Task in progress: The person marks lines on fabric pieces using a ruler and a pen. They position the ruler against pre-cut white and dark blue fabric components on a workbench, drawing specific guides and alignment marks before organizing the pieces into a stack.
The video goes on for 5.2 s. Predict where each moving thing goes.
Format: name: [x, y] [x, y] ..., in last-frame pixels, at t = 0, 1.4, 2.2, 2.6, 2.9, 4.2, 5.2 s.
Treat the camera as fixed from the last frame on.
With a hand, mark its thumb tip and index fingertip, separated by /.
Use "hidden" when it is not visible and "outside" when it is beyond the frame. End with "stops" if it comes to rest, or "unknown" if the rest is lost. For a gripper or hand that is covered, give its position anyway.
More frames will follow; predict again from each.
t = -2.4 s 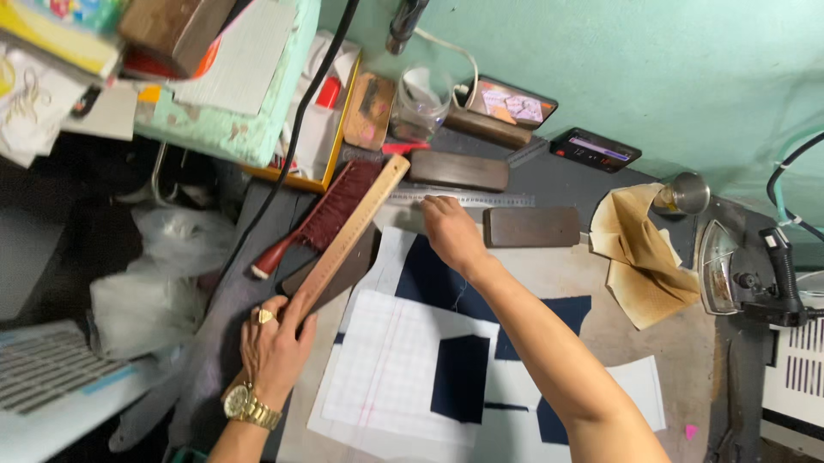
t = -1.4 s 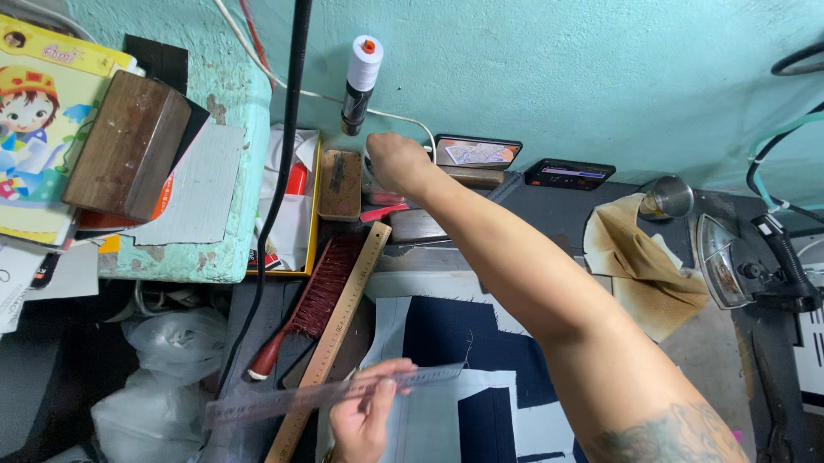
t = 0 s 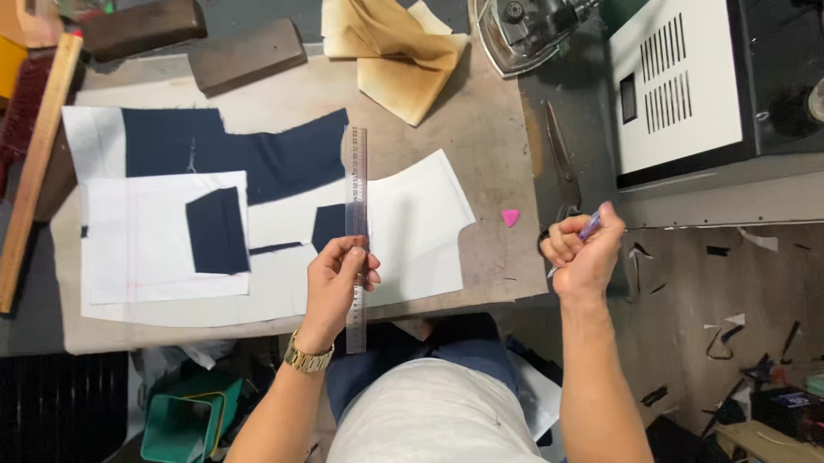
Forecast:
short clear plastic ruler with purple edge: [357, 240] [444, 245] stops
blue and clear ballpoint pen: [577, 242] [528, 286] [506, 267] [505, 269] [504, 268] [503, 267] [493, 253]
left hand: [360, 249]/[366, 241] [457, 293]/[451, 249] stops
right hand: [607, 205]/[566, 228] [514, 279]/[512, 276] [497, 260]/[494, 256] [497, 261]/[493, 257] [496, 261]/[493, 257] [496, 258]/[492, 255] [477, 249]/[477, 245]

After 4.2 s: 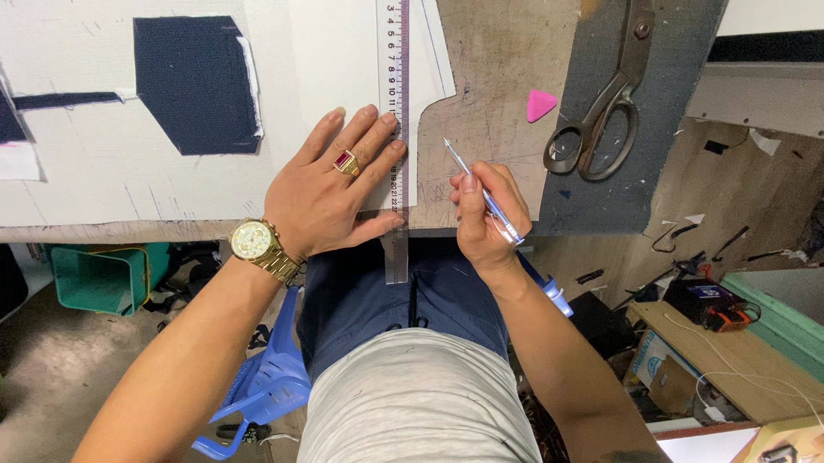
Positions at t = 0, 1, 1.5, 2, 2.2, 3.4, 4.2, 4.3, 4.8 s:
short clear plastic ruler with purple edge: [394, 135] [394, 133] [395, 133] [395, 134] [395, 134] [396, 131] [350, 91] [340, 68] [379, 126]
blue and clear ballpoint pen: [483, 192] [471, 171] [473, 172] [473, 174] [473, 174] [445, 257] [507, 248] [505, 250] [446, 224]
left hand: [406, 218]/[406, 141] [406, 218]/[406, 143] [404, 219]/[406, 143] [405, 219]/[407, 142] [404, 219]/[408, 142] [408, 214]/[407, 140] [358, 170]/[365, 87] [340, 144]/[351, 70] [327, 171]/[380, 140]
right hand: [474, 177]/[469, 168] [444, 161]/[446, 152] [444, 162]/[448, 153] [446, 164]/[447, 154] [446, 163]/[448, 154] [422, 249]/[417, 244] [476, 231]/[475, 224] [482, 232]/[480, 226] [432, 197]/[435, 188]

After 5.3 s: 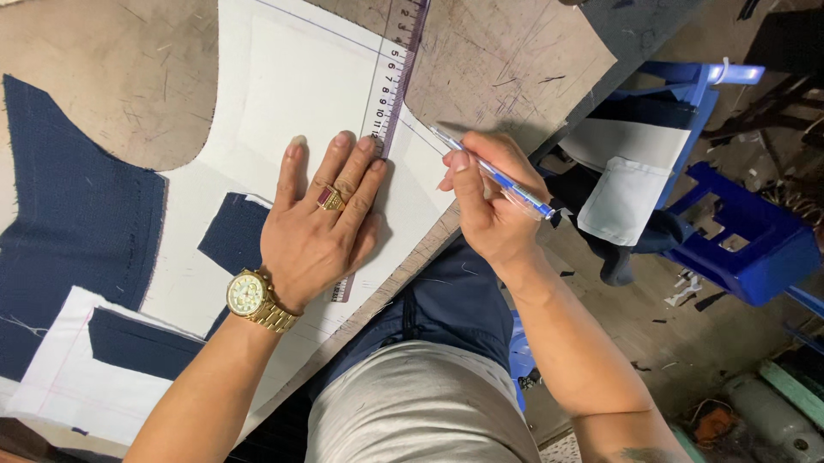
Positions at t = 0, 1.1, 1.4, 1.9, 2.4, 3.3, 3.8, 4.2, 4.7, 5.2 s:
short clear plastic ruler with purple edge: [376, 141] [385, 146] [385, 146] [365, 148] [401, 175] [417, 164] [417, 163] [415, 164] [419, 175] [446, 184]
blue and clear ballpoint pen: [493, 172] [449, 175] [457, 175] [520, 179] [519, 208] [472, 213] [475, 211] [484, 199] [545, 223] [524, 225]
left hand: [378, 216]/[388, 160] [386, 211]/[394, 163] [387, 212]/[393, 163] [380, 213]/[374, 162] [393, 226]/[412, 189] [403, 215]/[424, 176] [399, 212]/[425, 176] [398, 213]/[423, 178] [401, 225]/[428, 185] [440, 235]/[455, 194]
right hand: [460, 155]/[453, 152] [426, 161]/[427, 147] [430, 156]/[426, 144] [493, 161]/[491, 145] [493, 194]/[493, 183] [450, 193]/[454, 180] [449, 190]/[454, 176] [455, 183]/[456, 169] [517, 205]/[521, 191] [499, 204]/[499, 196]

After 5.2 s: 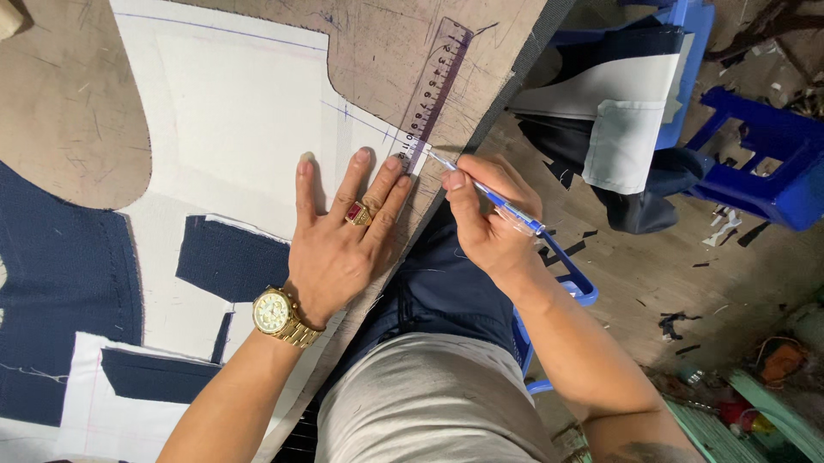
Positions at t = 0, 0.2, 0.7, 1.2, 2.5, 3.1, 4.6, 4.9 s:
short clear plastic ruler with purple edge: [400, 166] [402, 165] [402, 166] [399, 165] [397, 163] [392, 175] [111, 369] [111, 369]
blue and clear ballpoint pen: [485, 192] [483, 190] [476, 189] [486, 188] [471, 190] [492, 180] [241, 408] [224, 436]
left hand: [407, 219]/[410, 174] [406, 221]/[410, 176] [405, 219]/[411, 176] [402, 220]/[409, 176] [398, 219]/[406, 174] [387, 221]/[400, 182] outside outside
right hand: [454, 175]/[454, 167] [454, 173]/[454, 164] [450, 172]/[446, 162] [456, 171]/[454, 162] [441, 174]/[438, 166] [468, 168]/[470, 138] [207, 415]/[204, 381] [193, 445]/[182, 415]

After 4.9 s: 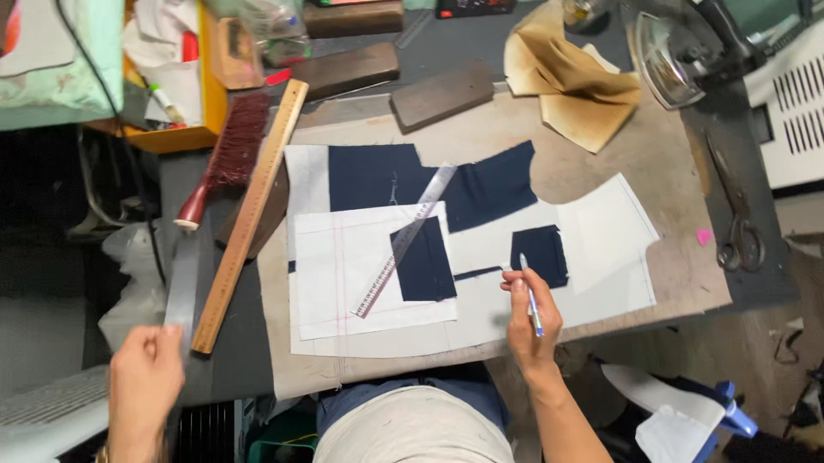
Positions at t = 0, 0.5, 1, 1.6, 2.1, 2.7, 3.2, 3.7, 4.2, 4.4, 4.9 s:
blue and clear ballpoint pen: [532, 296] [598, 341] [652, 363] [650, 331] [658, 333] [648, 331] [641, 329] [636, 327] stops
long transparent ruler with red grid markings: [184, 277] [475, 271] [543, 319] [561, 328] [565, 328] [564, 327] [557, 322] stops
left hand: [172, 328]/[171, 348] [413, 369]/[414, 355] [499, 326]/[515, 317] [498, 337]/[521, 335] [493, 339]/[517, 338] [500, 347]/[524, 335] [492, 335]/[516, 329] stops
right hand: [520, 283]/[515, 270] [592, 328]/[583, 316] [638, 340]/[657, 341] [629, 303]/[663, 316] [643, 311]/[668, 321] [635, 309]/[655, 317] [643, 308]/[656, 318] [638, 307]/[649, 317] [630, 310]/[634, 325] stops

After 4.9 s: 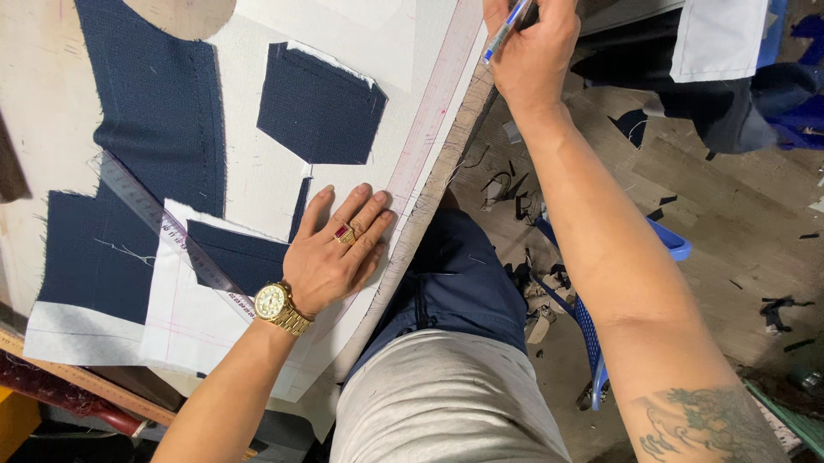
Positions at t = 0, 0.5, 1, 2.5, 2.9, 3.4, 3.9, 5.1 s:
blue and clear ballpoint pen: [514, 17] [514, 17] [527, 3] [510, 17] [508, 15] [508, 199] [450, 217] [436, 249]
long transparent ruler with red grid markings: [416, 149] [417, 149] [427, 134] [430, 117] [424, 125] [421, 140] [417, 142] [413, 144]
left hand: [382, 241]/[392, 211] [381, 244]/[391, 211] [389, 200]/[409, 168] [407, 184]/[428, 142] [408, 173]/[435, 127] [392, 202]/[442, 131] [411, 191]/[435, 134] [403, 190]/[437, 130]
right hand: outside/[516, 0] outside outside outside outside [471, 199]/[462, 197] [420, 219]/[420, 217] [410, 239]/[413, 237]

